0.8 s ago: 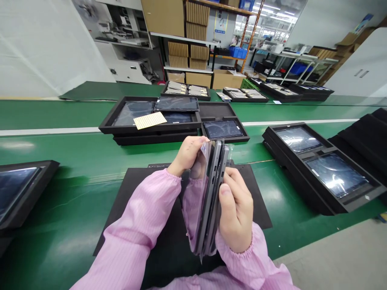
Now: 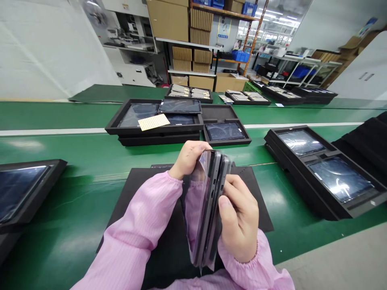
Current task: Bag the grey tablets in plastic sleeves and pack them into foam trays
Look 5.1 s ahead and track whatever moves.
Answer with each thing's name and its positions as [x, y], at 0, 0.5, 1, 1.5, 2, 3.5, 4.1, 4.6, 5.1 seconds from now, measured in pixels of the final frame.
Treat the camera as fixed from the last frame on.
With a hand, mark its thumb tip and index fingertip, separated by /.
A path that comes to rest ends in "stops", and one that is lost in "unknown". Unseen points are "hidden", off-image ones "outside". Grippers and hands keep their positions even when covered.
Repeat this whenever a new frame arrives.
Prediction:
pair of grey tablets in plastic sleeves: [207, 209] [206, 203] [203, 200] [195, 217] [194, 217] [221, 232] [212, 228] [190, 215] [193, 202]
left hand: [211, 142]/[208, 160] [212, 138]/[208, 156] [213, 137]/[208, 155] [199, 147]/[201, 164] [190, 145]/[196, 163] [261, 196]/[236, 189] [250, 175]/[230, 182] [197, 136]/[193, 157] [198, 130]/[195, 150]
right hand: [222, 193]/[202, 183] [221, 186]/[201, 177] [217, 183]/[199, 177] [206, 202]/[193, 199] [207, 198]/[187, 195] [240, 245]/[241, 256] [228, 238]/[237, 261] [201, 199]/[212, 220] [210, 179]/[211, 202]

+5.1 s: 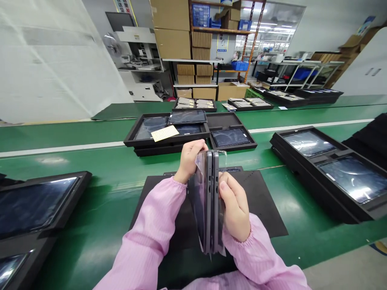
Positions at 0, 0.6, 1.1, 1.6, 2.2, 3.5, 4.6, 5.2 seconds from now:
pair of grey tablets in plastic sleeves: [207, 201] [207, 202] [208, 203] [208, 205] [208, 204] [211, 203] [212, 201] [210, 212]
left hand: [207, 137]/[205, 156] [208, 136]/[205, 157] [207, 138]/[205, 156] [208, 141]/[206, 157] [206, 141]/[206, 157] [210, 142]/[208, 157] [211, 141]/[209, 156] [207, 146]/[206, 163]
right hand: [221, 179]/[224, 201] [220, 181]/[222, 202] [221, 180]/[222, 201] [221, 185]/[225, 203] [218, 189]/[227, 201] [217, 188]/[233, 200] [217, 185]/[232, 198] [211, 204]/[234, 213]

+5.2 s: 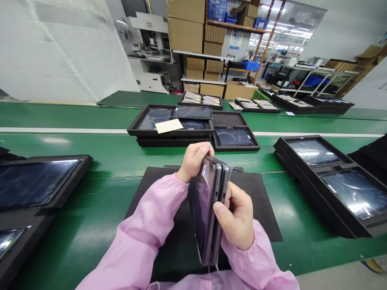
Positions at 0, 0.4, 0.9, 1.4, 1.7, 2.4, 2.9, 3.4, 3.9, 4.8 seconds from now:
pair of grey tablets in plastic sleeves: [210, 210] [206, 212] [192, 182] [187, 176] [187, 177] [188, 177] [188, 177] [187, 177] [189, 184] [187, 191]
left hand: [213, 143]/[209, 161] [189, 146]/[196, 155] [183, 117]/[192, 135] [176, 120]/[185, 129] [178, 121]/[188, 126] [178, 123]/[186, 125] [177, 122]/[186, 127] [176, 121]/[187, 127] [182, 126]/[192, 130] [182, 130]/[190, 128]
right hand: [212, 202]/[235, 214] [198, 232]/[210, 178] [195, 235]/[189, 185] [186, 257]/[185, 178] [187, 235]/[185, 181] [203, 208]/[184, 183] [202, 207]/[184, 182] [201, 208]/[184, 185] [199, 202]/[189, 175] [199, 206]/[187, 177]

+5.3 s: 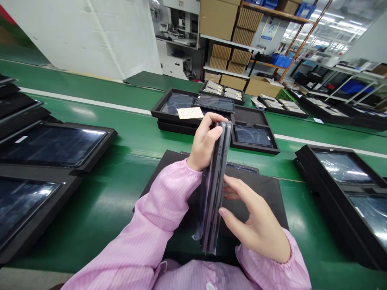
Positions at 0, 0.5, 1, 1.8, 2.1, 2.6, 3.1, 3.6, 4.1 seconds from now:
pair of grey tablets in plastic sleeves: [215, 188] [211, 181] [213, 200] [214, 190] [213, 178] [220, 168] [226, 175] [228, 167] [228, 170]
left hand: [224, 122]/[223, 125] [215, 115]/[216, 120] [218, 137]/[227, 140] [200, 113]/[212, 143] [205, 118]/[211, 139] [212, 110]/[217, 132] [228, 119]/[223, 139] [231, 113]/[225, 135] [236, 114]/[226, 137]
right hand: [223, 206]/[217, 173] [220, 194]/[213, 165] [214, 190]/[220, 155] [191, 222]/[209, 178] [202, 200]/[205, 165] [205, 239]/[222, 157] [221, 212]/[230, 166] [218, 201]/[231, 160] [215, 204]/[232, 163]

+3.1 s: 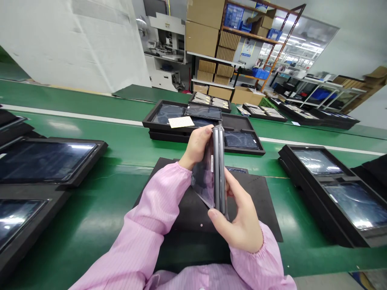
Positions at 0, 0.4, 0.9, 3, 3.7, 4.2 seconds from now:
pair of grey tablets in plastic sleeves: [214, 172] [216, 165] [216, 168] [202, 170] [195, 168] [196, 169]
left hand: [211, 125]/[211, 142] [214, 120]/[212, 139] [218, 120]/[213, 141] [197, 120]/[200, 137] unknown
right hand: [212, 203]/[217, 163] [209, 194]/[218, 159] [207, 197]/[218, 161] [190, 210]/[197, 184] [206, 205]/[202, 179] [194, 211]/[198, 178]

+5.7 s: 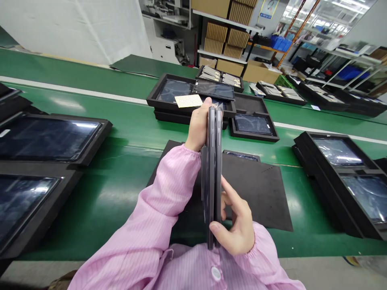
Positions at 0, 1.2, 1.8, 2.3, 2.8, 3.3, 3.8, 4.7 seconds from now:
pair of grey tablets in plastic sleeves: [212, 177] [218, 180] [221, 174] [221, 174] [225, 182] [225, 181] [227, 183] [235, 208]
left hand: [206, 87]/[217, 114] [218, 89]/[218, 117] [222, 93]/[220, 119] [224, 94]/[223, 118] [231, 94]/[227, 119] [230, 94]/[228, 120] [233, 94]/[229, 121] [256, 168]/[255, 136]
right hand: [209, 218]/[219, 171] [217, 231]/[224, 178] [222, 215]/[224, 174] [221, 215]/[224, 174] [222, 232]/[227, 186] [224, 230]/[226, 186] [229, 231]/[229, 187] [246, 165]/[251, 120]

